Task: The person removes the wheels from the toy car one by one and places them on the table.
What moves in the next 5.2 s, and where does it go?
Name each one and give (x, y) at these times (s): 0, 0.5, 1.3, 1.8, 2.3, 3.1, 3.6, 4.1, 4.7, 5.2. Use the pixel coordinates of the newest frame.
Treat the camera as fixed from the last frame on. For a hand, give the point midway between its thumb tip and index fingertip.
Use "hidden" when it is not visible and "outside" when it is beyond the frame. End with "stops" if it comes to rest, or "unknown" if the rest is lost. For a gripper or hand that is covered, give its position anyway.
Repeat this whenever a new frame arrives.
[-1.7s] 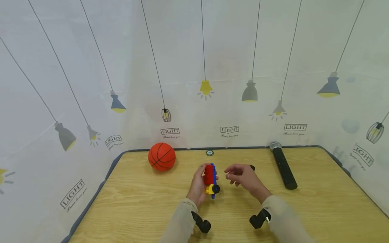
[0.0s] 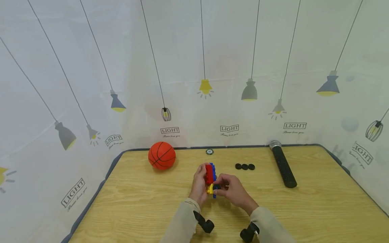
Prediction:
small black toy wheel: (216, 188) (217, 188) (217, 188) (224, 180) (237, 171) (252, 163) (257, 165) (259, 169) stops
right hand: (213, 185) (214, 186) (216, 185) (223, 175) (236, 167) (250, 158) (255, 162) (257, 164) (258, 165) (259, 167)

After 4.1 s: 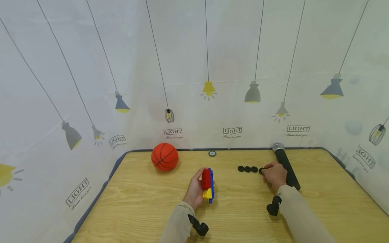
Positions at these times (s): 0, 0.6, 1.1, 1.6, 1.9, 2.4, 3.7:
red, yellow and blue toy car: (208, 184) (208, 184) (209, 184) (210, 184) (212, 183) (217, 181) (223, 175)
left hand: (205, 166) (205, 166) (206, 166) (207, 165) (208, 165) (210, 165) (215, 170)
right hand: (260, 166) (261, 167) (262, 169) (260, 167) (253, 163) (233, 166) (231, 171)

